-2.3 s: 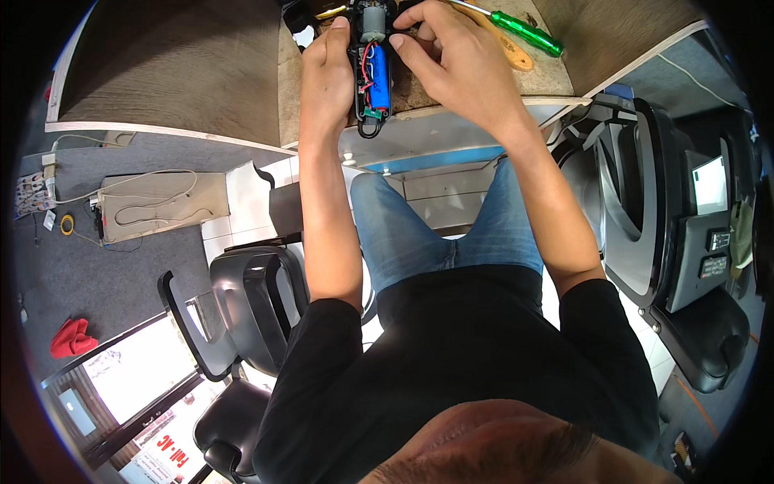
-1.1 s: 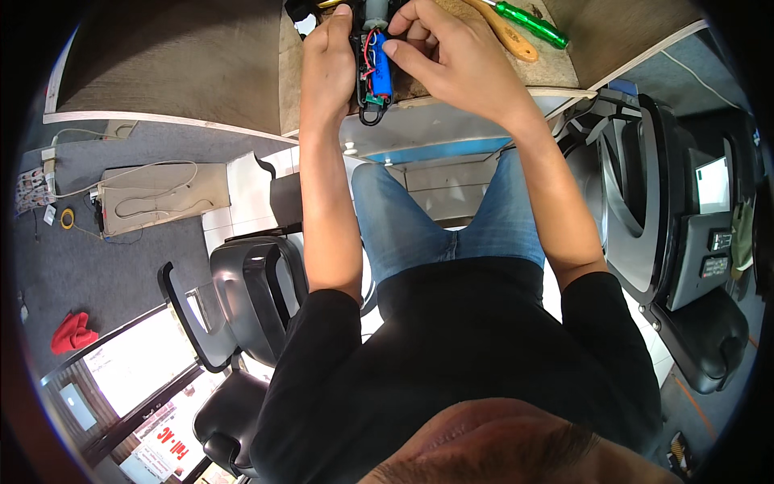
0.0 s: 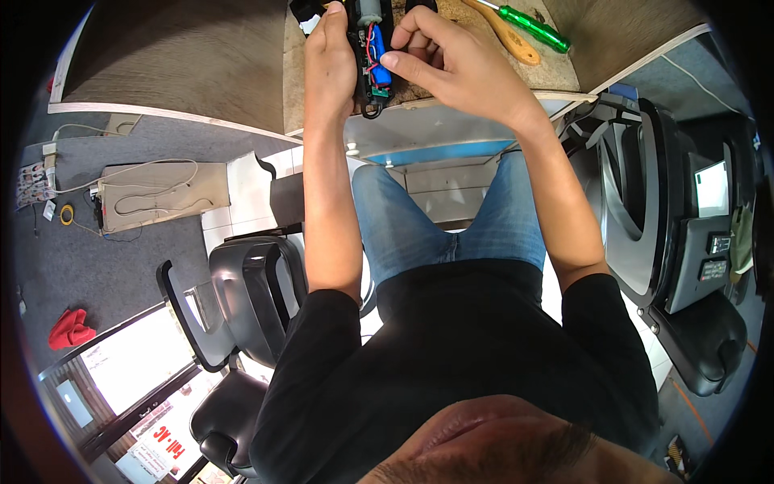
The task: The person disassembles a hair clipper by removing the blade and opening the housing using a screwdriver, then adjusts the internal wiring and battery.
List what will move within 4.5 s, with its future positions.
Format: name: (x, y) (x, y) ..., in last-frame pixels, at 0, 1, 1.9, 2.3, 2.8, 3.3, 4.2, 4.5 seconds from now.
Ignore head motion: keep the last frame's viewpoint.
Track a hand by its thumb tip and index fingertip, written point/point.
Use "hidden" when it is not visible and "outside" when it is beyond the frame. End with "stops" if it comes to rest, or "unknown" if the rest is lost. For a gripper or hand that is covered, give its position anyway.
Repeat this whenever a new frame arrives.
black hair clipper: (371, 51) (364, 49) (366, 34) (372, 22) (369, 10) (362, 16) (345, 20) (342, 14)
left hand: (334, 9)/(369, 20) (310, 6)/(352, 2) (342, 8)/(321, 12) (349, 8)/(361, 9) (360, 11)/outside (377, 28)/outside (355, 13)/(353, 2) (350, 22)/outside
right hand: (387, 65)/(407, 51) (390, 92)/(397, 80) (390, 82)/(415, 58) (399, 62)/(423, 45) (398, 42)/(424, 46) (397, 45)/(420, 40) (446, 12)/(452, 8) (509, 9)/outside

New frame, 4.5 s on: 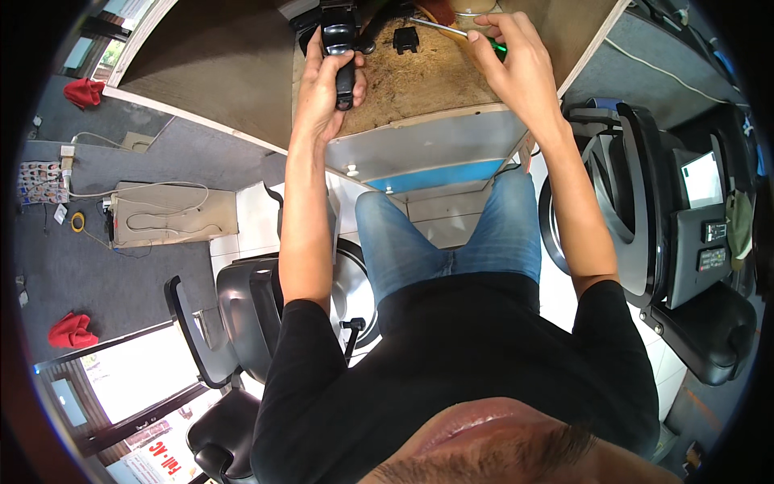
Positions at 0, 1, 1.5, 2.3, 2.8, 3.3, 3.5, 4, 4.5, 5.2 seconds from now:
black hair clipper: (341, 48) (344, 66) (349, 65) (353, 65) (355, 61) (356, 62) (359, 61) (365, 75) stops
green-handled screwdriver: (478, 40) (464, 49) (463, 59) (467, 56) (471, 57) (472, 56) (474, 58) (489, 92) stops
large metal clipper blade: hidden (369, 25) (377, 38) (383, 37) (385, 34) (385, 35) (388, 35) (408, 49) stops
left hand: (348, 55)/(345, 32) (345, 72)/(350, 71) (348, 82)/(347, 71) (352, 83)/(350, 71) (355, 80)/(354, 71) (355, 80)/(355, 70) (358, 82)/(357, 70) (367, 96)/(363, 72) (374, 101)/(370, 73) (372, 97)/(370, 79)
right hand: (477, 34)/(483, 23) (467, 55)/(462, 40) (466, 61)/(464, 50) (469, 63)/(469, 54) (469, 61)/(470, 52) (469, 60)/(472, 50) (471, 62)/(474, 53) (495, 110)/(474, 84) (484, 108)/(460, 76) (490, 99)/(479, 56)

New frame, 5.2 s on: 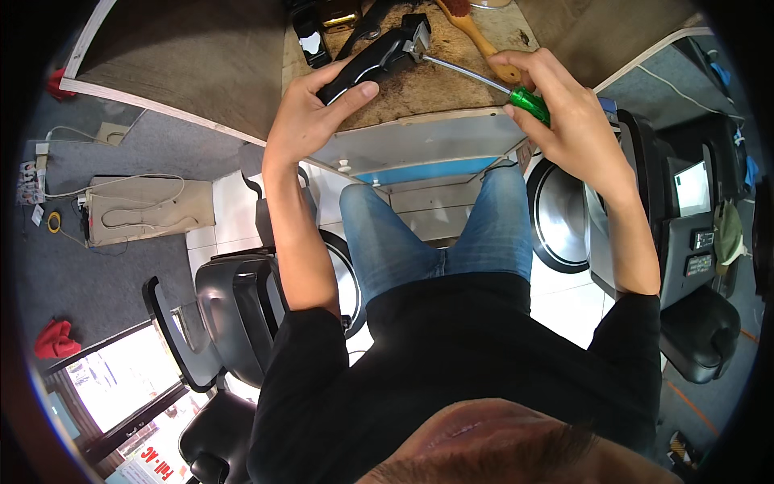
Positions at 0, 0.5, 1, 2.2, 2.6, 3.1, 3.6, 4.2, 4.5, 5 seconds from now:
green-handled screwdriver: (505, 90) (504, 88) (508, 87) (519, 82) (511, 73) (510, 88) (501, 79) (508, 91) (507, 84) (511, 84)
left hand: (376, 89)/(372, 68) (375, 86)/(370, 65) (374, 87)/(370, 68) (375, 85)/(370, 68) (375, 85)/(370, 67) (374, 86)/(367, 67) (373, 85)/(368, 66) (388, 89)/(383, 65) (391, 89)/(382, 71) (390, 89)/(380, 83)
right hand: (511, 103)/(505, 56) (513, 96)/(508, 55) (515, 101)/(510, 57) (521, 93)/(526, 77) (515, 87)/(519, 76) (519, 106)/(503, 77) (515, 103)/(498, 72) (505, 106)/(481, 81) (519, 100)/(494, 65) (520, 104)/(504, 60)

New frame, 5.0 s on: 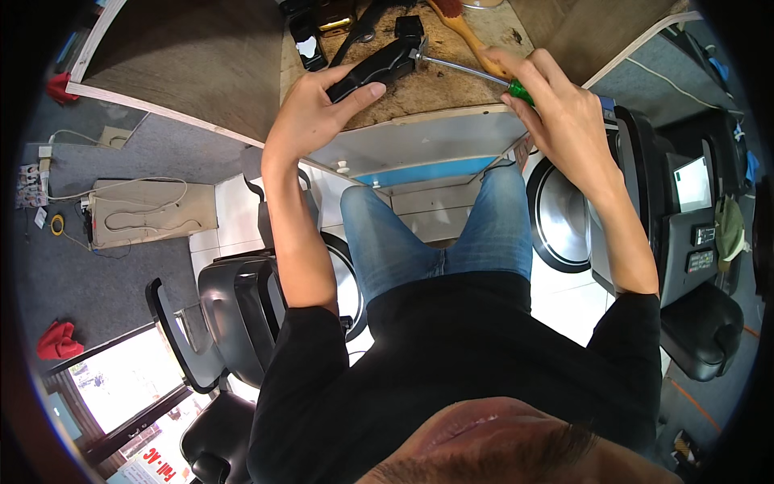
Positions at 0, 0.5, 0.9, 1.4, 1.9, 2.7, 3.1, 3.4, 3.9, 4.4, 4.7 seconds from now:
black hair clipper: (374, 69) (371, 64) (370, 64) (368, 63) (371, 63) (376, 63) (374, 63) (359, 50) (357, 50) (357, 52) (360, 61)
green-handled screwdriver: (503, 82) (499, 79) (502, 76) (499, 73) (502, 77) (510, 80) (515, 81) (491, 82) (431, 88) (485, 45) (466, 40)
large metal clipper blade: (420, 52) (416, 47) (415, 50) (412, 50) (416, 50) (422, 58) (455, 58) stops
left hand: (384, 91)/(375, 85) (378, 85)/(372, 79) (377, 84)/(371, 80) (377, 83)/(370, 78) (380, 83)/(368, 79) (384, 84)/(373, 80) (380, 85)/(371, 80) (361, 74)/(358, 70) (356, 70)/(356, 69) (358, 72)/(354, 70) (363, 87)/(355, 67)
right hand: (513, 102)/(495, 58) (504, 90)/(487, 41) (505, 90)/(490, 40) (504, 84)/(493, 34) (507, 83)/(493, 40) (520, 94)/(511, 72) (523, 94)/(519, 77) (493, 91)/(490, 79) (427, 98)/(428, 87) (456, 49)/(464, 47) (427, 36)/(436, 43)

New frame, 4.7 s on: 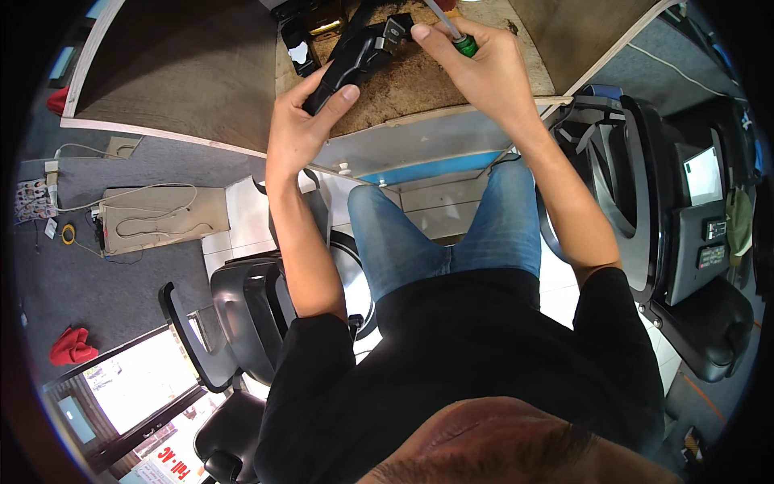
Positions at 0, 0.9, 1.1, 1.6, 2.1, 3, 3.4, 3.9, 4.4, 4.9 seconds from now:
black hair clipper: (351, 64) (355, 77) (353, 75) (346, 69) (308, 60) (313, 66) (360, 76) (367, 84) stops
green-handled screwdriver: (456, 35) (424, 46) (423, 45) (426, 44) (434, 37) (448, 51) (459, 41) (453, 52) (455, 49) (460, 51)
small metal cutter blade: (395, 29) (398, 45) (397, 44) (393, 47) (407, 35) (414, 60) hidden hidden hidden hidden
left hand: (356, 90)/(347, 70) (367, 99)/(352, 66) (363, 100)/(349, 71) (355, 92)/(343, 65) (298, 63)/(317, 73) (302, 68)/(318, 73) (359, 101)/(362, 78) (356, 117)/(359, 86) stops
right hand: (414, 35)/(426, 40) (399, 52)/(416, 60) (400, 54)/(415, 56) (400, 53)/(417, 55) (399, 50)/(424, 48) (426, 60)/(440, 47) (414, 56)/(410, 40) (419, 78)/(407, 52) stops

